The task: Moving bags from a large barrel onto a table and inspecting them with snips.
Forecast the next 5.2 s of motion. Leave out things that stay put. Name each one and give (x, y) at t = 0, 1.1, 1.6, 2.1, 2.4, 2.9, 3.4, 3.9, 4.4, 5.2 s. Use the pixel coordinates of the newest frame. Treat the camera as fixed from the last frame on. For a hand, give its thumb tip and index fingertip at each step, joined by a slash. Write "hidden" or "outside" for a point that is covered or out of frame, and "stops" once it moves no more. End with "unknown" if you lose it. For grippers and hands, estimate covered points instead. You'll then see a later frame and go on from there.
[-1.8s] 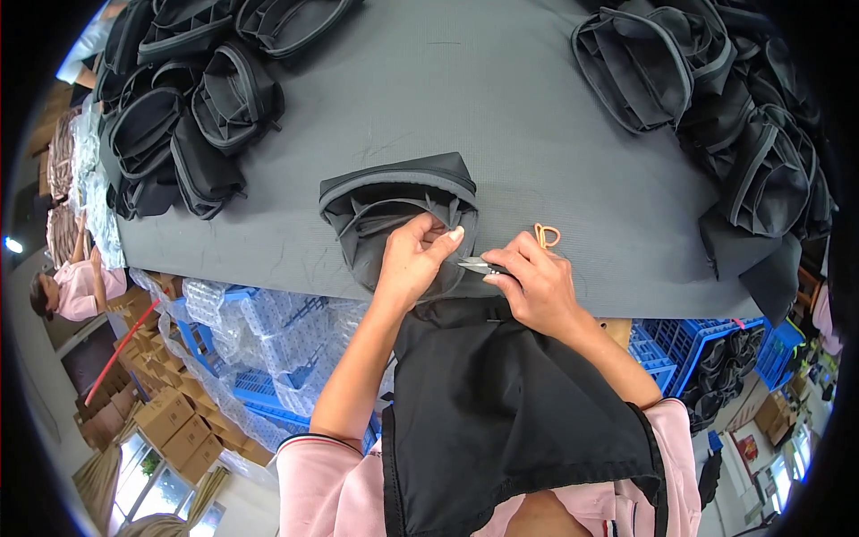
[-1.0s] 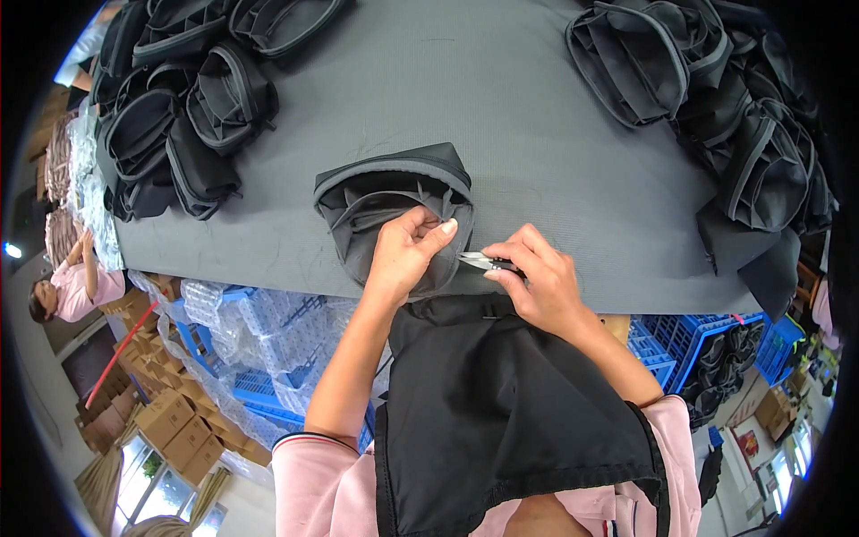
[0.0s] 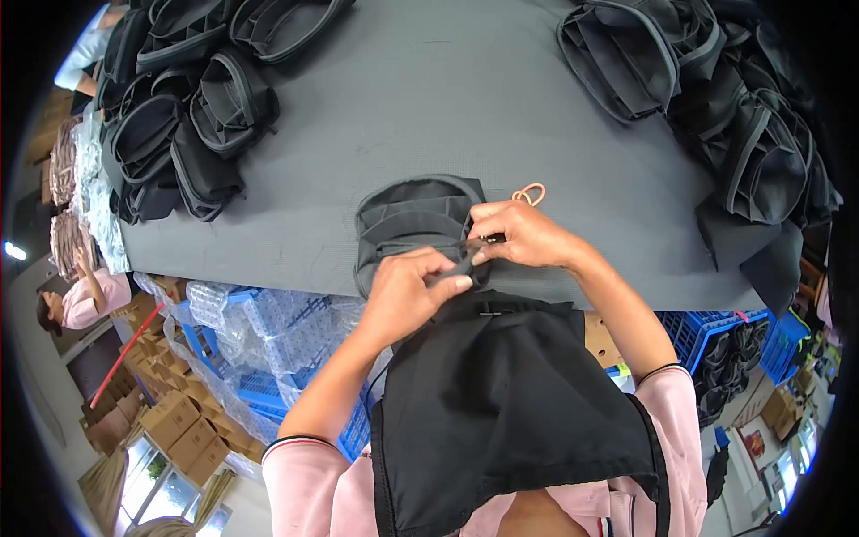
black zippered organizer bag: (417, 231) (437, 253) (440, 255) (447, 259) (446, 259) (436, 237) (423, 207) (431, 215) (440, 218) (443, 216)
black thread snips with orange cord: (489, 239) (505, 258) (528, 274) (521, 270) (520, 271) (518, 243) (506, 208) (505, 176) (539, 237) (516, 209)
left hand: (463, 284)/(451, 272) (487, 281)/(477, 283) (477, 279)/(440, 312) (475, 288)/(478, 309) (475, 289)/(478, 310) (448, 232)/(457, 246) (456, 188)/(459, 189) (498, 197)/(476, 189) (489, 184)/(477, 178) (495, 178)/(479, 176)
right hand: (482, 262)/(473, 250) (507, 274)/(505, 256) (525, 284)/(528, 268) (524, 284)/(522, 260) (522, 280)/(521, 262) (520, 263)/(519, 245) (494, 211)/(511, 199) (489, 187)/(485, 190) (530, 243)/(540, 225) (503, 213)/(513, 201)

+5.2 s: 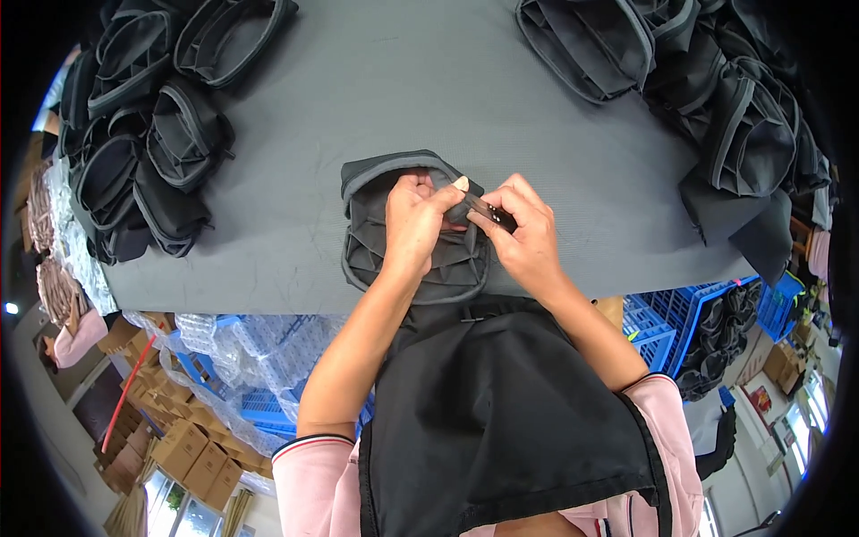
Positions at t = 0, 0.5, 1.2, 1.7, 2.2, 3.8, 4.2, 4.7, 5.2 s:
black zippered organizer bag: (413, 226) (414, 224) (414, 226) (416, 222) (400, 214) (403, 211) (410, 212) (407, 214) (419, 213)
black thread snips with orange cord: (489, 211) (589, 186) (498, 222) (529, 224) (490, 203) (503, 215) (493, 177) (465, 185) (531, 176)
left hand: (463, 179)/(446, 178) (465, 177)/(447, 178) (460, 181)/(440, 180) (464, 175)/(445, 179) (460, 226)/(433, 213) (456, 196)/(439, 198) (470, 214)/(447, 208) (466, 217)/(449, 209) (487, 215)/(470, 190)
right hand: (475, 217)/(485, 202) (562, 186)/(563, 185) (498, 234)/(506, 212) (508, 228)/(515, 215) (472, 215)/(479, 206) (505, 224)/(505, 206) (464, 194)/(488, 178) (462, 192)/(476, 181) (508, 178)/(524, 164)

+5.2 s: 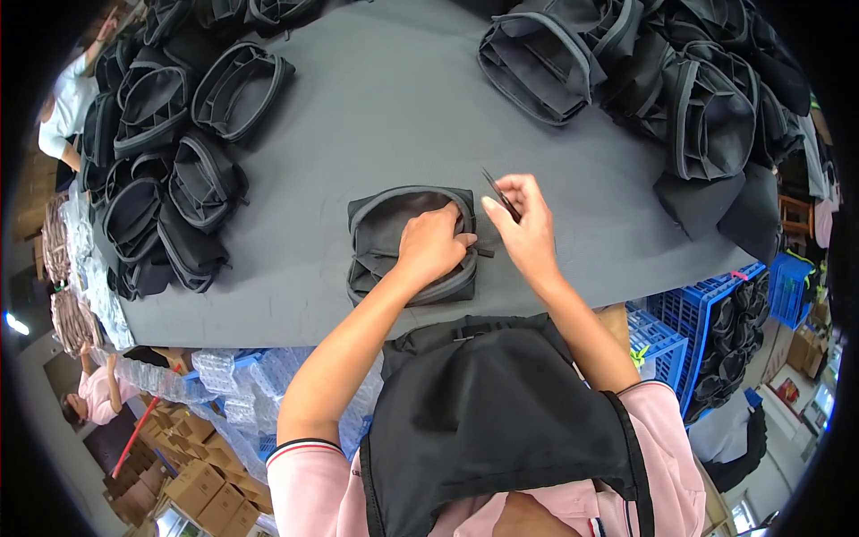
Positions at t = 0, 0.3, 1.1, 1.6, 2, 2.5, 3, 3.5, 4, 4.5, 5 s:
black zippered organizer bag: (412, 244) (421, 251) (424, 255) (420, 255) (422, 256) (440, 241) (124, 177) hidden hidden hidden hidden
black zippered organizer bag: (538, 68) (538, 68) (538, 68) (538, 68) (538, 68) (538, 68) (538, 68) (545, 73) (523, 105) (402, 163) (401, 211)
black thread snips with orange cord: (505, 200) (511, 233) (504, 235) (496, 258) (495, 259) (525, 283) (537, 253) (600, 103) (586, 85) (535, 247) (507, 217)
left hand: (472, 240)/(456, 220) (468, 243)/(458, 226) (468, 244)/(462, 231) (448, 233)/(444, 221) (449, 236)/(446, 222) (424, 226)/(445, 236) (79, 224)/(94, 183) (260, 162)/(270, 150) (421, 173)/(422, 159) (440, 223)/(426, 200) (467, 243)/(442, 232)
right hand: (484, 204)/(497, 190) (501, 240)/(510, 221) (495, 243)/(501, 226) (493, 268)/(496, 247) (490, 269)/(493, 251) (513, 283)/(518, 268) (510, 246)/(509, 244) (574, 104)/(595, 88) (578, 95)/(582, 80) (501, 245)/(503, 226) (469, 229)/(476, 223)

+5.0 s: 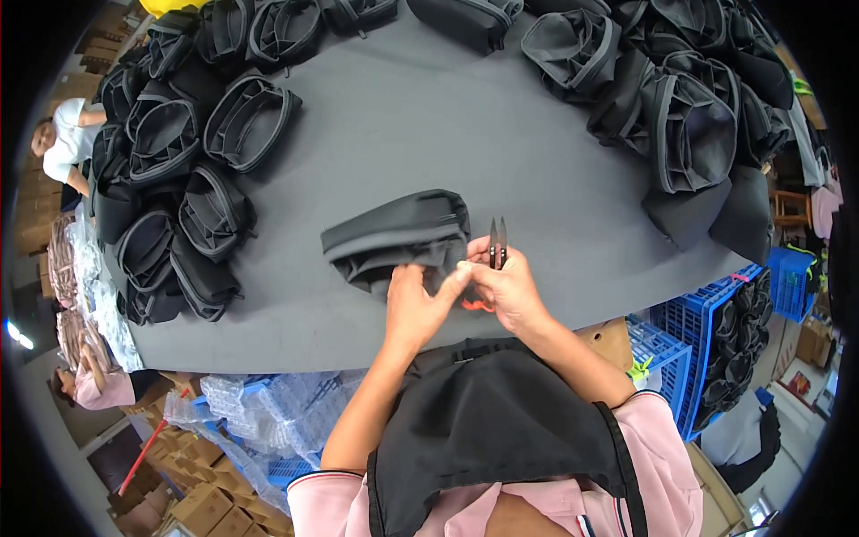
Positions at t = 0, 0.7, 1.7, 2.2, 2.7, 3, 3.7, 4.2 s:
black zippered organizer bag: (400, 244) (401, 242) (406, 238) (413, 243) (417, 244) (414, 247) (418, 252) (425, 268)
black thread snips with orange cord: (498, 247) (496, 261) (492, 282) (486, 289) (496, 291) (500, 294) (482, 274) (498, 273)
left hand: (462, 273)/(439, 263) (450, 247)/(440, 264) (463, 238)/(437, 262) (471, 242)/(443, 259) (477, 245)/(451, 256) (469, 251)/(446, 261) (447, 302)/(436, 282) (467, 314)/(465, 308)
right hand: (463, 260)/(470, 254) (497, 271)/(499, 250) (490, 290)/(492, 273) (487, 294)/(487, 279) (491, 295)/(492, 281) (487, 304)/(487, 284) (469, 283)/(468, 272) (477, 292)/(478, 279)

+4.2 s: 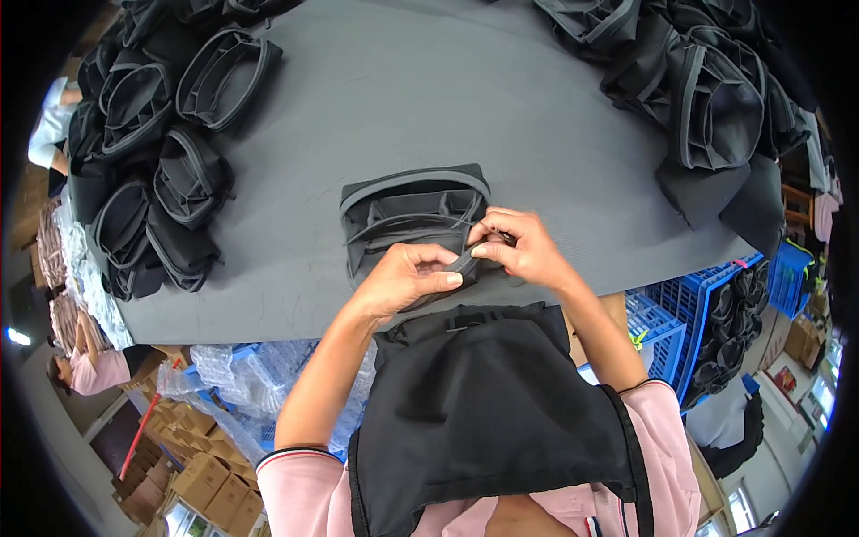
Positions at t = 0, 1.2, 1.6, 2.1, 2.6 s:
black zippered organizer bag: (415, 228) (404, 235) (407, 247) (405, 251) (422, 244)
black thread snips with orange cord: (497, 236) (482, 240) (494, 258) (482, 258) (498, 250)
left hand: (461, 281)/(459, 273) (454, 252)/(448, 270) (431, 260)/(440, 282) (432, 266)/(447, 277) (383, 198)/(413, 194)
right hand: (473, 256)/(474, 241) (488, 249)/(480, 231) (488, 268)/(486, 249) (478, 268)/(478, 246) (480, 272)/(491, 237)

